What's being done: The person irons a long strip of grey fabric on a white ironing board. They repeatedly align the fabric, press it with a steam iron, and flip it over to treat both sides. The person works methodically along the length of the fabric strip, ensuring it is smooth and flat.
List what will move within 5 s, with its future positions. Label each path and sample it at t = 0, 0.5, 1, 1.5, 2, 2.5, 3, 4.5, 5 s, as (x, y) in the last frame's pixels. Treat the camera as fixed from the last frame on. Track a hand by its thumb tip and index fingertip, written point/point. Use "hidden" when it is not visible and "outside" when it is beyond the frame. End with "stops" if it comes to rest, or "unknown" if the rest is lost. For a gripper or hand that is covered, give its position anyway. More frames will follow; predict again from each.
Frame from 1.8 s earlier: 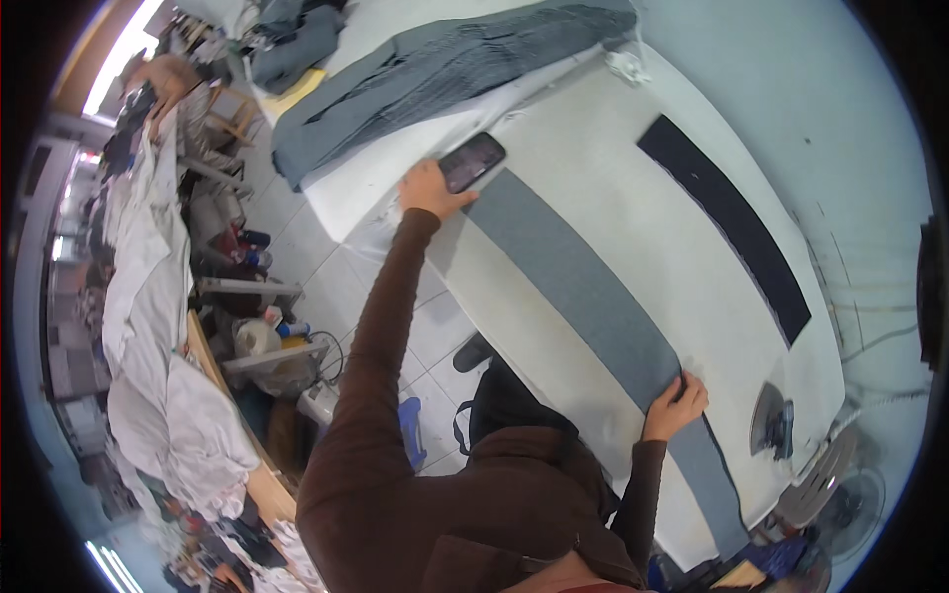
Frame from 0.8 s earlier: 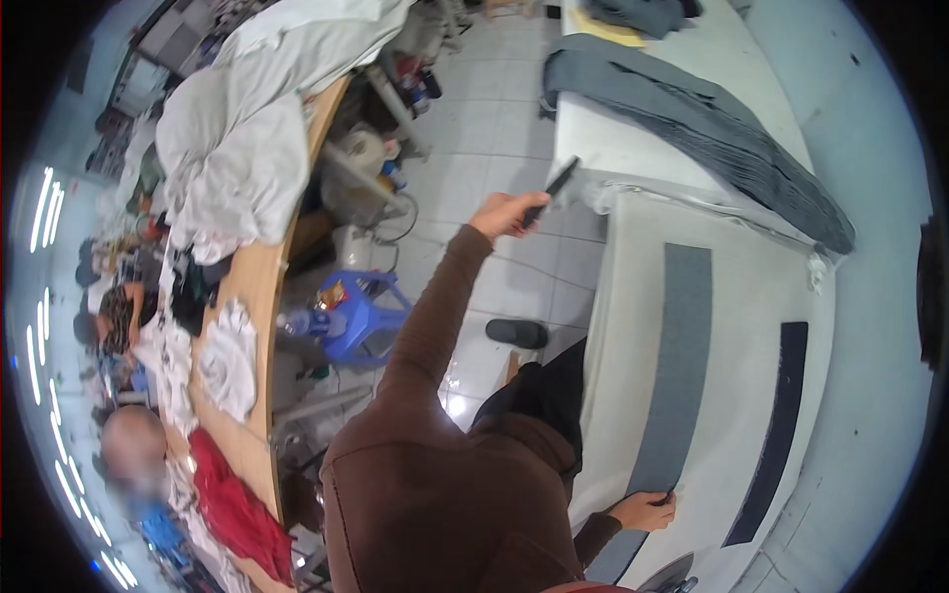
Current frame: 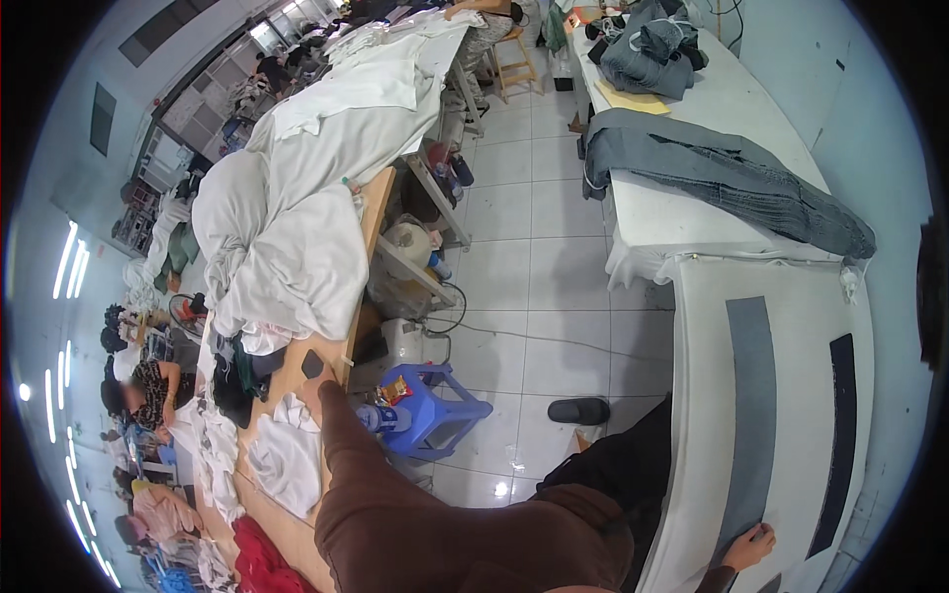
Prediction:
black smartphone: (311, 365) (334, 373) hidden hidden hidden hidden hidden hidden hidden
long grey fabric strip: (750, 471) (750, 471) (720, 549) (700, 535) (717, 528) (724, 527) (723, 524) (712, 522) (711, 517)
steam iron: outside outside outside outside outside outside (751, 577) (739, 564) (740, 556)
left hand: (323, 361)/(315, 384) (482, 321)/(452, 305) (723, 325)/(724, 295) (714, 326)/(714, 296) (735, 338)/(744, 309) (757, 431)/(769, 429) (761, 430)/(765, 435) (748, 498)/(755, 505) (749, 492)/(758, 500)
right hand: (761, 528)/(767, 527) (703, 562)/(724, 566) (682, 572)/(697, 576) (670, 567)/(684, 570) (683, 579)/(698, 582) outside (768, 575)/(759, 584) (742, 561)/(741, 576) (745, 551)/(742, 568)

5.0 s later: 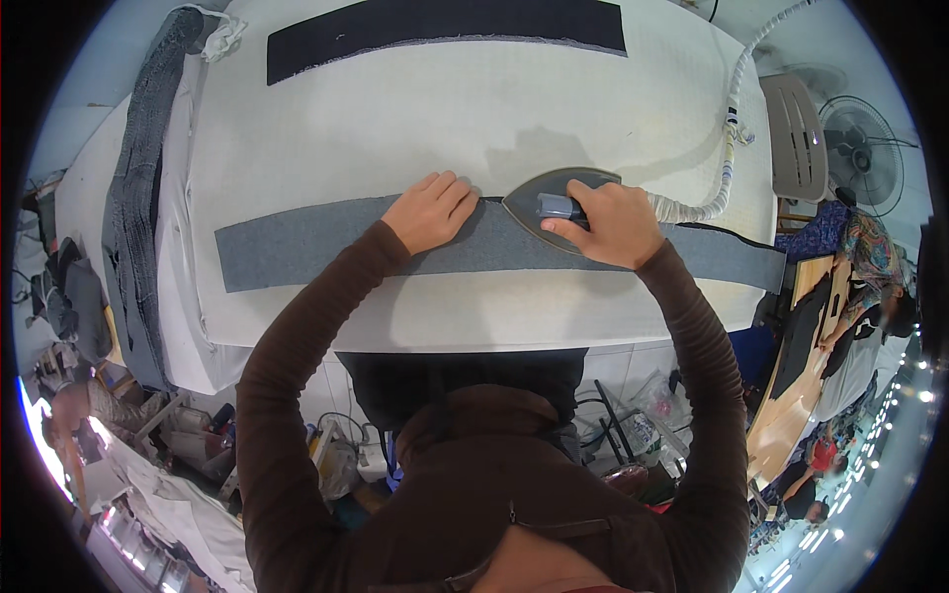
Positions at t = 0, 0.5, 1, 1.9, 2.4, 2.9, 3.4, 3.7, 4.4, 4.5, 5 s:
long grey fabric strip: (498, 237) (491, 238) (492, 239) (477, 241) (472, 240) (471, 238) (467, 238) (465, 238) (462, 239) stops
steam iron: (560, 211) (559, 208) (560, 205) (530, 208) (521, 209) (513, 211) (502, 210) (495, 211) (485, 209) (483, 210) (467, 207)
left hand: (456, 208)/(470, 191) (444, 218)/(464, 204) (444, 220)/(462, 206) (418, 221)/(429, 204) (404, 218)/(410, 206) (396, 222)/(405, 207) (385, 223)/(390, 213) (375, 222)/(384, 207) (357, 225)/(365, 210) (354, 226)/(362, 212) (339, 222)/(344, 209)
right hand: (544, 227)/(583, 207) (545, 225)/(582, 205) (542, 221)/(580, 201) (511, 229)/(551, 201) (503, 228)/(542, 204) (498, 229)/(538, 207) (485, 229)/(523, 205) (478, 230)/(519, 207) (468, 230)/(509, 206) (466, 231)/(508, 206) (455, 229)/(488, 200)

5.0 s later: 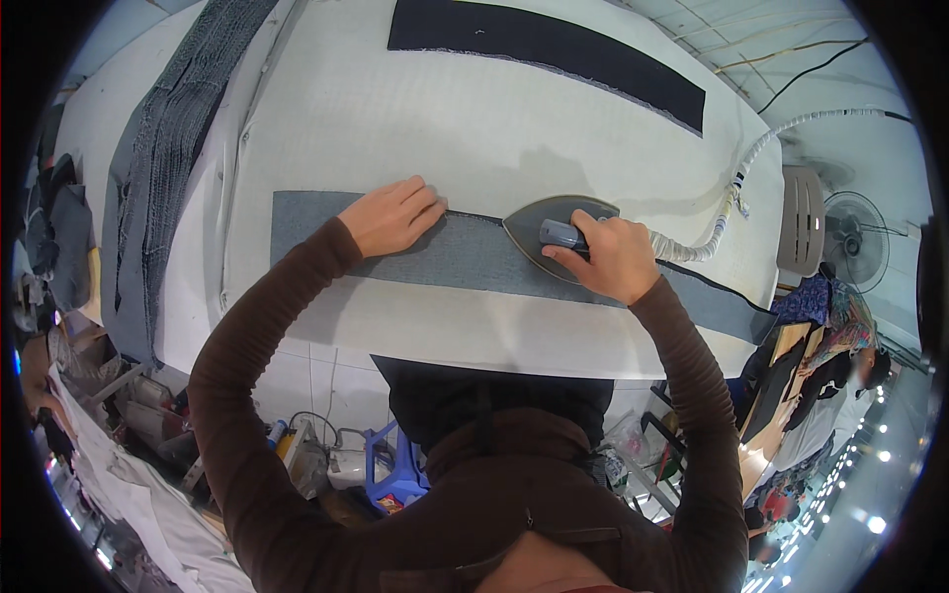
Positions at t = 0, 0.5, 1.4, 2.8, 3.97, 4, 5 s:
long grey fabric strip: (526, 262) (522, 266) (518, 267) (506, 268) (516, 273) (515, 273) (501, 266)
steam iron: (562, 236) (553, 232) (526, 227) (481, 217) (451, 211) (450, 211) (438, 209)
left hand: (421, 217)/(434, 206) (412, 220)/(425, 208) (387, 221)/(406, 210) (368, 225)/(373, 214) (338, 218)/(351, 205) (337, 218)/(350, 206) (313, 212)/(293, 193)
right hand: (550, 253)/(582, 234) (538, 248)/(572, 228) (511, 243)/(548, 222) (463, 232)/(506, 209) (422, 232)/(471, 208) (422, 231)/(471, 208) (415, 218)/(458, 200)

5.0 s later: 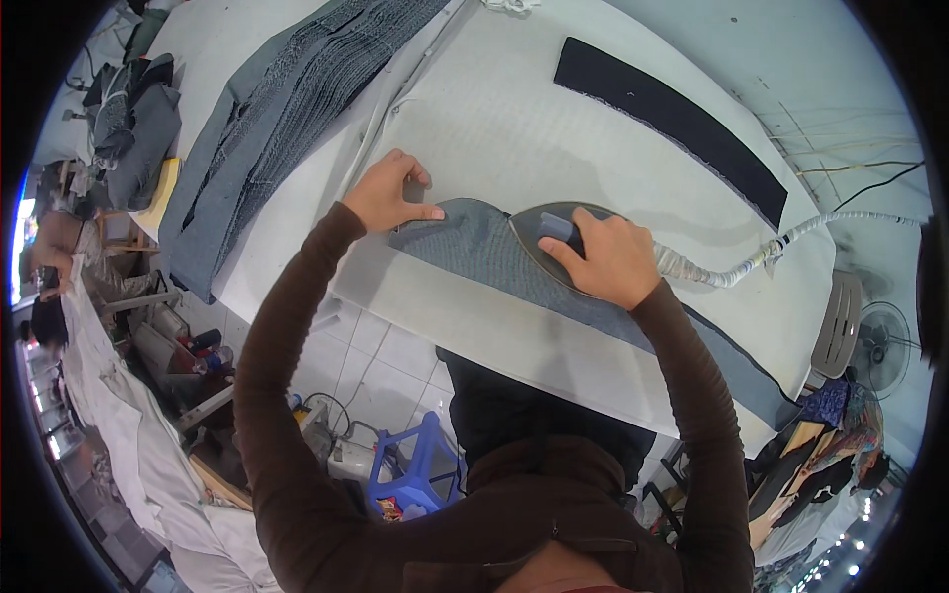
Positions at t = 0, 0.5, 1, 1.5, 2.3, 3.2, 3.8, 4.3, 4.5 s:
steam iron: (566, 240) (614, 244) (592, 241) (572, 235) (570, 232) (561, 233) (548, 231) (541, 231) (537, 231)
left hand: (437, 205)/(419, 180) (396, 206)/(388, 197) (439, 204)/(436, 185) (431, 205)/(433, 203) (485, 220)/(489, 204) (457, 224)/(474, 208) (447, 217)/(456, 206) (434, 215)/(442, 205) (429, 213)/(436, 205)
right hand: (547, 242)/(583, 237) (606, 233)/(633, 231) (579, 233)/(609, 229) (559, 233)/(592, 228) (555, 231)/(589, 224) (541, 238)/(580, 227) (528, 239)/(565, 224) (520, 237)/(560, 224) (516, 235)/(556, 223)

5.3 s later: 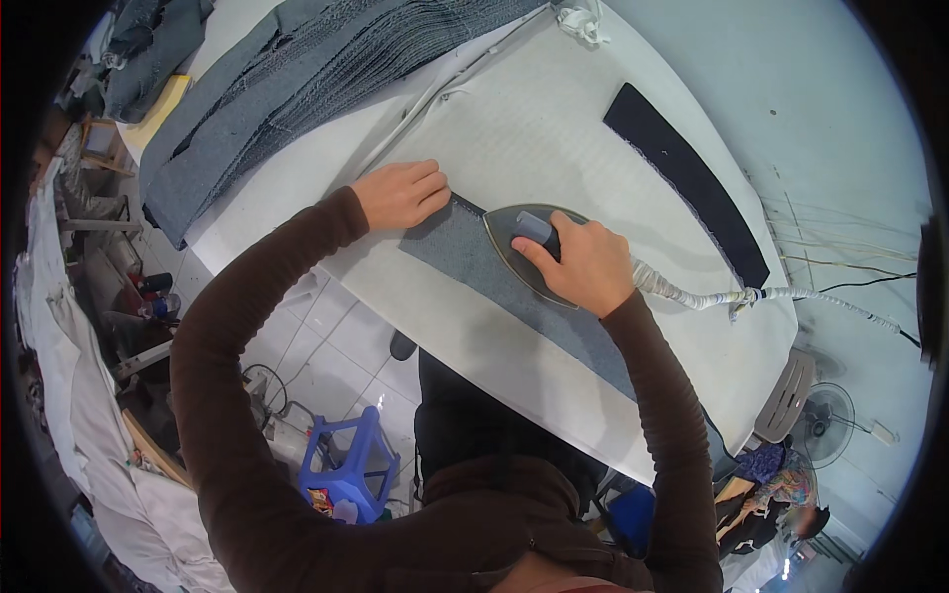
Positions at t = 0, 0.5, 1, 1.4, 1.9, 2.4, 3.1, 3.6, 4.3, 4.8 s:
long grey fabric strip: (581, 329) (583, 326) (587, 322) (587, 322) (587, 322) (587, 322) (598, 349) (574, 395) (576, 374) (561, 357)
steam iron: (535, 245) (521, 235) (501, 220) (467, 200) (591, 245) (662, 191) stops
left hand: (426, 203)/(438, 192) (422, 203)/(429, 194) (398, 202)/(404, 191) (336, 268)/(333, 263) (336, 274)/(333, 271) (399, 222)/(378, 217) (356, 156)/(353, 154) (348, 147)/(350, 146) (344, 174)/(337, 156) (398, 208)/(385, 173)
right hand: (518, 244)/(558, 242) (504, 231)/(547, 230) (482, 214)/(526, 213) (442, 184)/(488, 182) (584, 228)/(612, 229) (743, 364)/(747, 359) (712, 468)/(712, 476) (715, 473)/(709, 474) (711, 459)/(722, 458) (711, 455)/(721, 455)

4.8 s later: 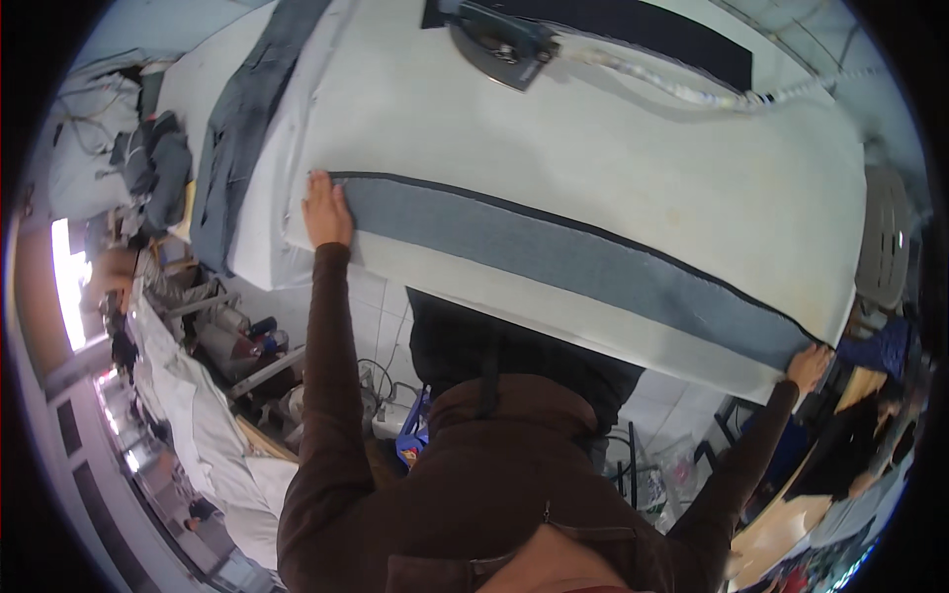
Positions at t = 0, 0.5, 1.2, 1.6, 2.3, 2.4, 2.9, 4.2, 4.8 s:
long grey fabric strip: (571, 255) (550, 244) (558, 243) (544, 243) (601, 246) (594, 242) (578, 228) (548, 215) (547, 218)
steam iron: (498, 43) (498, 43) (498, 43) (498, 43) (498, 43) (498, 43) (498, 43) (492, 66) (371, 172)
left hand: (338, 187)/(321, 169) (318, 197)/(298, 178) (321, 193)/(302, 176) (312, 193)/(308, 189) (328, 163)/(330, 175) (329, 163)/(331, 174) (330, 169)/(335, 175) stops
right hand: (816, 341)/(829, 339) (816, 342)/(830, 343) (826, 342)/(840, 351) (822, 329)/(836, 333) (480, 238)/(465, 214) (424, 228)/(407, 204) (355, 197)/(336, 172) (464, 38)/(502, 35) (355, 158)/(389, 140)

